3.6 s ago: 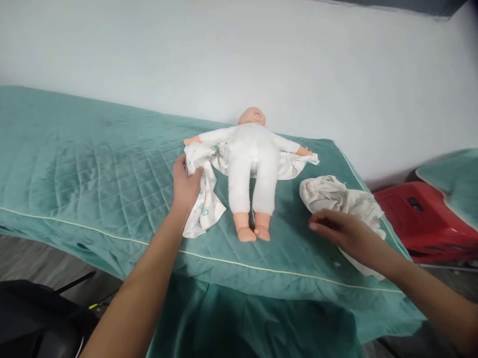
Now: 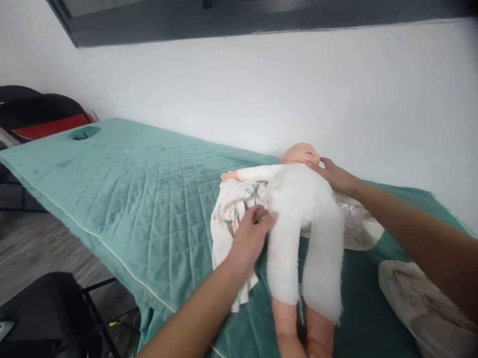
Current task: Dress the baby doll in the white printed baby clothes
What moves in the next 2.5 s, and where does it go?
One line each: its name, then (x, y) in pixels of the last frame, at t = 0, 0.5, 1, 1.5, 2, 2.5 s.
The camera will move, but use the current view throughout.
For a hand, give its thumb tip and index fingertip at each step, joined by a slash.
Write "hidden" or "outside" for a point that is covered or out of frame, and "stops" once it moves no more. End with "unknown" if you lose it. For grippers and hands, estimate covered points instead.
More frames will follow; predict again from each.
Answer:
baby doll: (302, 199) (218, 177) (191, 161) (203, 160) stops
white baby garment with teal prints: (233, 219) (233, 219) (233, 219) (222, 234) (282, 324) hidden
left hand: (276, 207)/(267, 200) (196, 177)/(213, 184) (163, 167)/(178, 174) (143, 229)/(147, 220) outside outside

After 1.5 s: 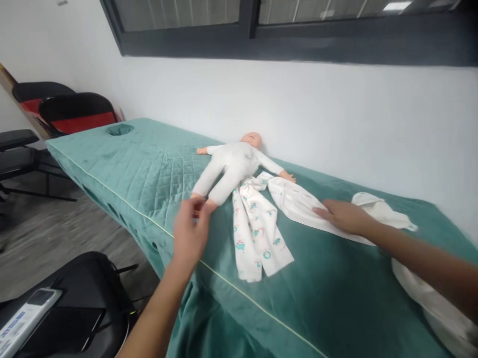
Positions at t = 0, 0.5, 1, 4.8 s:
white baby garment with teal prints: (273, 214) (357, 264) (415, 343) (91, 344)
left hand: (207, 206)/(205, 201) (361, 322)/(380, 306) (337, 344)/(359, 307) unknown
right hand: (315, 211)/(326, 216) (338, 230)/(330, 237) (328, 306)/(310, 294) unknown

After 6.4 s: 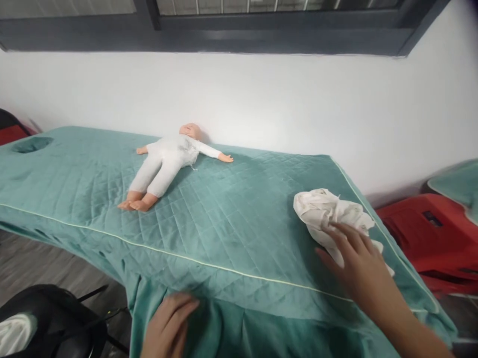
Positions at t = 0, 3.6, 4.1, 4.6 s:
white baby shirt with faint prints: (321, 213) (265, 225) (261, 228) (249, 222)
white baby pants with faint prints: (358, 227) hidden (327, 199) (327, 199)

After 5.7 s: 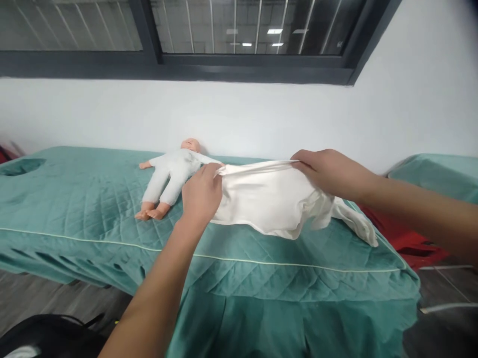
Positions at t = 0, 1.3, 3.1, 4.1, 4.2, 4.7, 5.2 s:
white baby shirt with faint prints: (265, 199) (230, 219) (260, 219) (250, 192) (251, 191) (252, 192) (247, 190)
left hand: (217, 177)/(222, 170) (297, 244)/(300, 238) (221, 190)/(219, 188) (240, 175)/(235, 170) (241, 174)/(236, 169) (243, 180)/(235, 175) (250, 203)/(243, 194)
right hand: (294, 166)/(291, 171) (227, 222)/(217, 221) unknown

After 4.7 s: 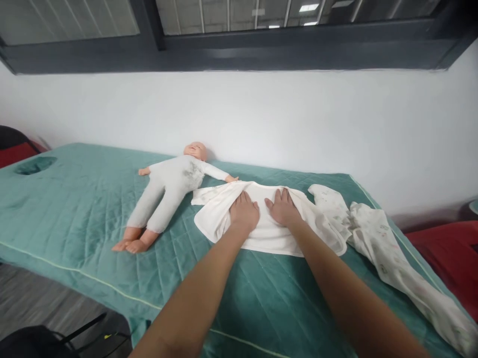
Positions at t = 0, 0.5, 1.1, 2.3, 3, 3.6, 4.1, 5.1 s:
baby doll: (177, 176) (177, 176) (177, 176) (177, 176) (177, 176) (176, 182) (221, 185) (273, 209)
white baby shirt with faint prints: (265, 219) (259, 222) (257, 226) (265, 216) (265, 221) (286, 229) (286, 229) (278, 226)
left hand: (254, 202)/(245, 192) (261, 243)/(253, 224) (257, 272)/(255, 250) (252, 272)/(253, 258) (135, 205)/(135, 194) (147, 186)/(165, 195) (190, 195)/(203, 195) (234, 200)/(231, 191)
right hand: (267, 200)/(280, 190) (270, 223)/(278, 208) (299, 261)/(304, 264) (270, 207)/(284, 199) (234, 194)/(239, 185) (182, 157)/(194, 160) (227, 151)/(236, 149) (239, 180)/(242, 172)

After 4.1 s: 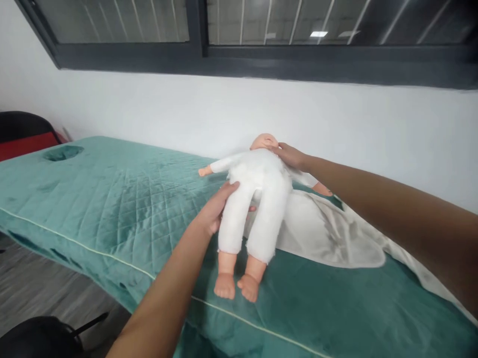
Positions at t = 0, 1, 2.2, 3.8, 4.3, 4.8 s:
baby doll: (258, 179) (305, 208) (313, 210) (295, 203) (294, 205) (293, 207)
white baby shirt with faint prints: (321, 229) (300, 230) (263, 221) (262, 215) (260, 201) (263, 197)
left hand: (239, 183)/(245, 187) (264, 196)/(261, 188) (245, 191)/(245, 196) (263, 184)/(264, 184) (300, 188)/(301, 184) (302, 224)/(308, 209)
right hand: (267, 147)/(270, 148) (272, 177)/(273, 171) (266, 193)/(274, 193) (324, 196)/(322, 190) unknown

